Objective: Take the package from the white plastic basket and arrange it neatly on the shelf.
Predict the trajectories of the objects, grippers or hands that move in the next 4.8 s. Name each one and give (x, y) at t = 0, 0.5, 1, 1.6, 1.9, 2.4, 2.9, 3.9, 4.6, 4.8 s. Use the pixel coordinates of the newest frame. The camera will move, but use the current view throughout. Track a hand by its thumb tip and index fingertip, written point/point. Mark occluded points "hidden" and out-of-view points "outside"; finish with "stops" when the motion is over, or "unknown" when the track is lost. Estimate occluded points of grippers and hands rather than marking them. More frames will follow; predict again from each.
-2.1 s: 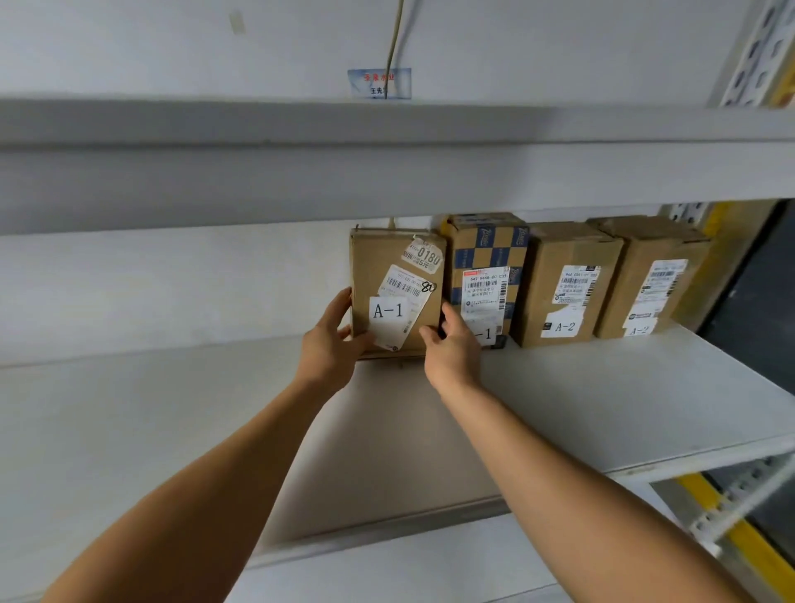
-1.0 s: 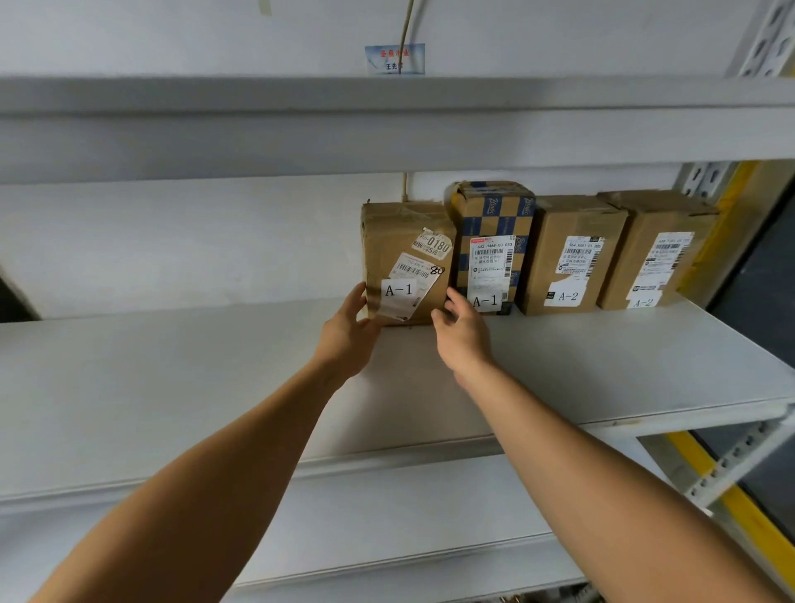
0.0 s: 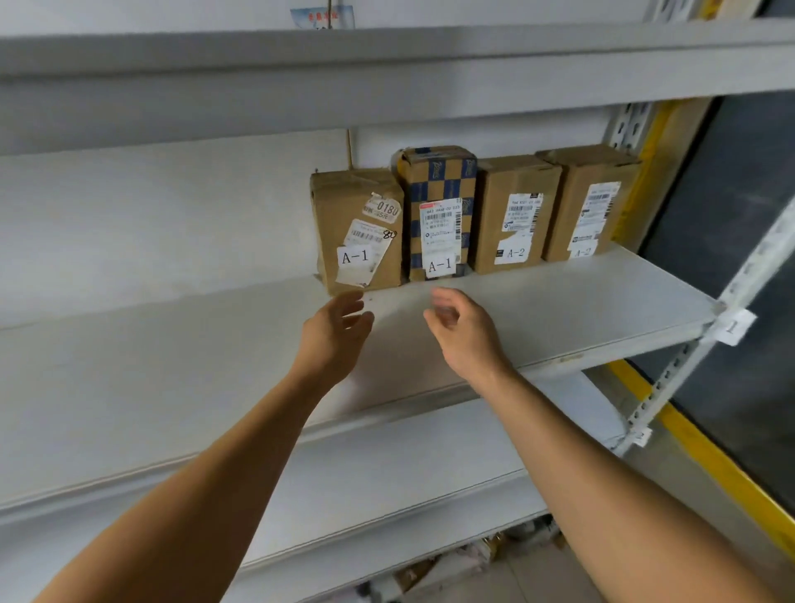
brown A-2 cardboard box: hidden outside outside outside outside outside (759, 560) (256, 296) (269, 249) (272, 246)
left hand: (369, 312)/(360, 291) (567, 500)/(571, 465) outside outside outside outside outside/(724, 584) (237, 359)/(194, 300) (254, 297)/(221, 243) (258, 292)/(227, 242)
right hand: (428, 312)/(431, 293) (617, 539)/(628, 501) outside outside outside outside outside (288, 339)/(298, 305) (294, 276)/(309, 253) (297, 273)/(310, 252)

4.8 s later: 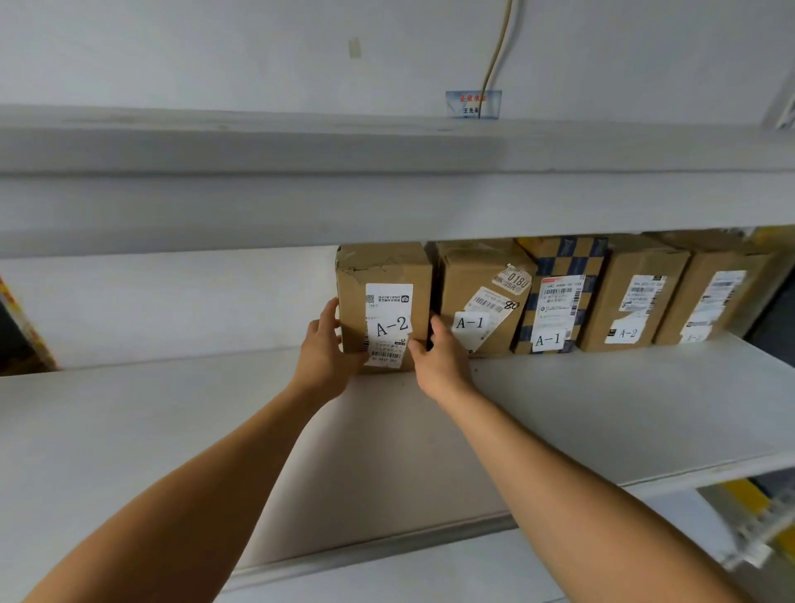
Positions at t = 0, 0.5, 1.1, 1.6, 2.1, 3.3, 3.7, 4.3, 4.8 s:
left hand: (367, 353)/(341, 299) (363, 353)/(332, 299) (416, 402)/(383, 362) (707, 598)/(687, 534) outside unknown
right hand: (411, 338)/(421, 316) (410, 336)/(424, 313) (476, 389)/(482, 359) outside outside unknown

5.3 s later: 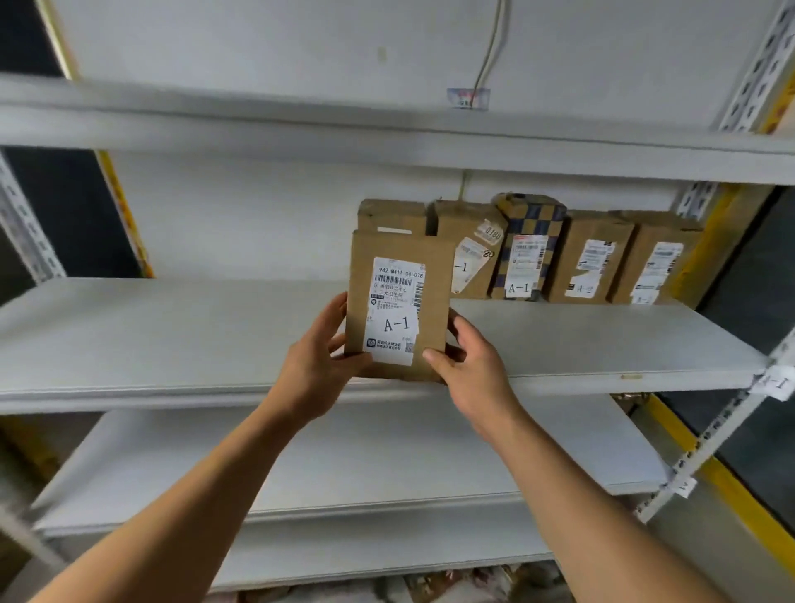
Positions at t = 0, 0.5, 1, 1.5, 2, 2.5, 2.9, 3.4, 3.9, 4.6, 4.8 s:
brown A-1 cardboard box: (399, 306) (308, 279) (301, 248) (311, 242) stops
left hand: (367, 358)/(356, 293) (281, 323)/(267, 273) (280, 289)/(274, 242) (294, 280)/(283, 235) (305, 296)/(298, 286) (464, 351)/(462, 328) (635, 518)/(638, 490) outside outside outside outside
right hand: (425, 353)/(433, 308) (342, 317)/(346, 287) (330, 283)/(340, 267) (343, 278)/(350, 262) (360, 295)/(366, 281) (496, 356)/(501, 336) (706, 569)/(714, 549) outside outside outside outside

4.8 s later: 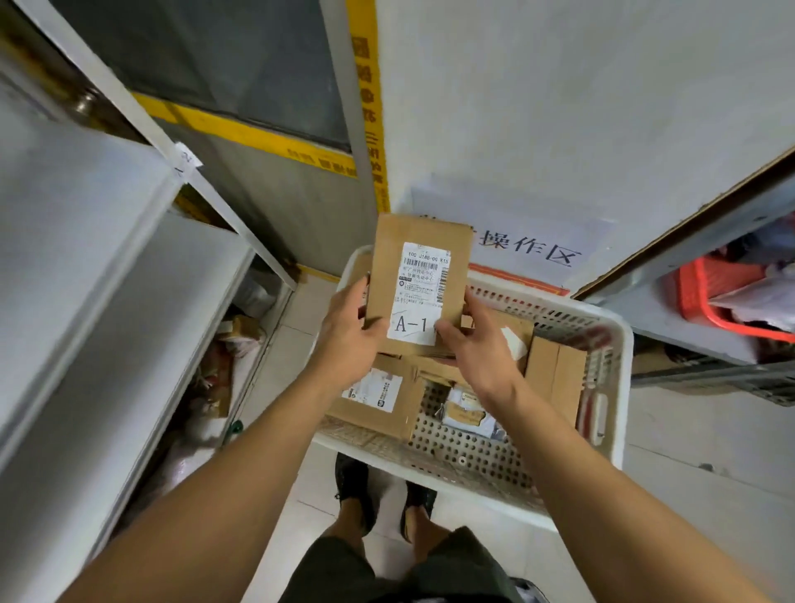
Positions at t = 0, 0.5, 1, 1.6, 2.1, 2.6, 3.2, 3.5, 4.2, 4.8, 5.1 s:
brown A-1 cardboard box: (419, 286) outside hidden hidden hidden hidden hidden hidden hidden hidden hidden
left hand: (385, 313)/(374, 270) outside unknown
right hand: (443, 321)/(447, 285) outside unknown

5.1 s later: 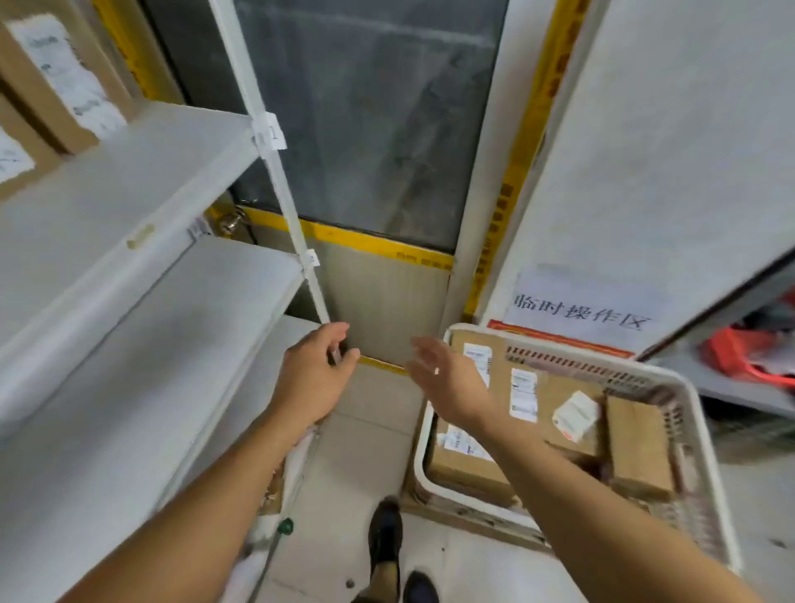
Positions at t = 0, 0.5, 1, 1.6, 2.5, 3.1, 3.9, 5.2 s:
brown A-1 cardboard box: (478, 363) (478, 363) (479, 366) (444, 324) outside hidden hidden hidden
left hand: (355, 349)/(349, 325) (457, 381)/(444, 355) (471, 386)/(450, 357) (427, 357)/(407, 324) outside unknown
right hand: (409, 360)/(412, 341) (492, 382)/(506, 374) (499, 384)/(507, 375) (477, 339)/(471, 315) outside unknown

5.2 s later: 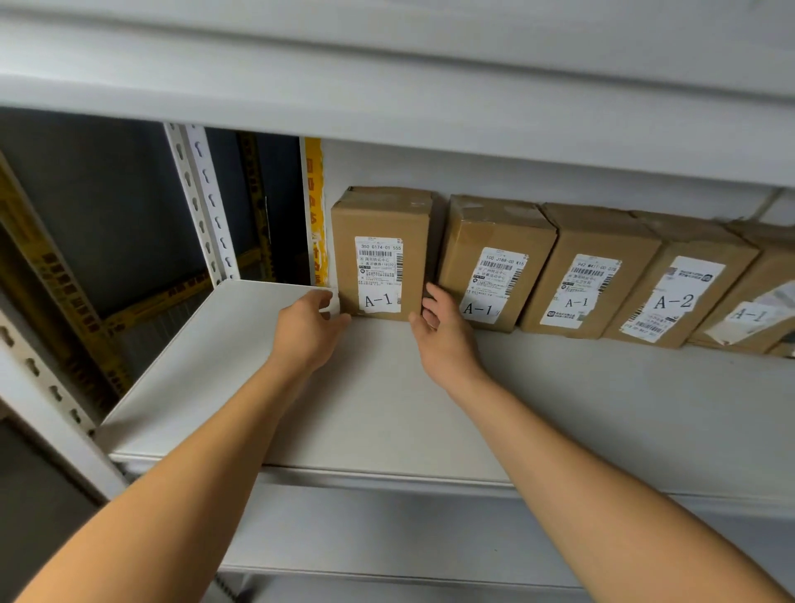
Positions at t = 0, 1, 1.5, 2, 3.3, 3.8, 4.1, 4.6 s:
left hand: (346, 312)/(327, 289) outside outside outside unknown
right hand: (412, 314)/(427, 285) outside outside outside unknown

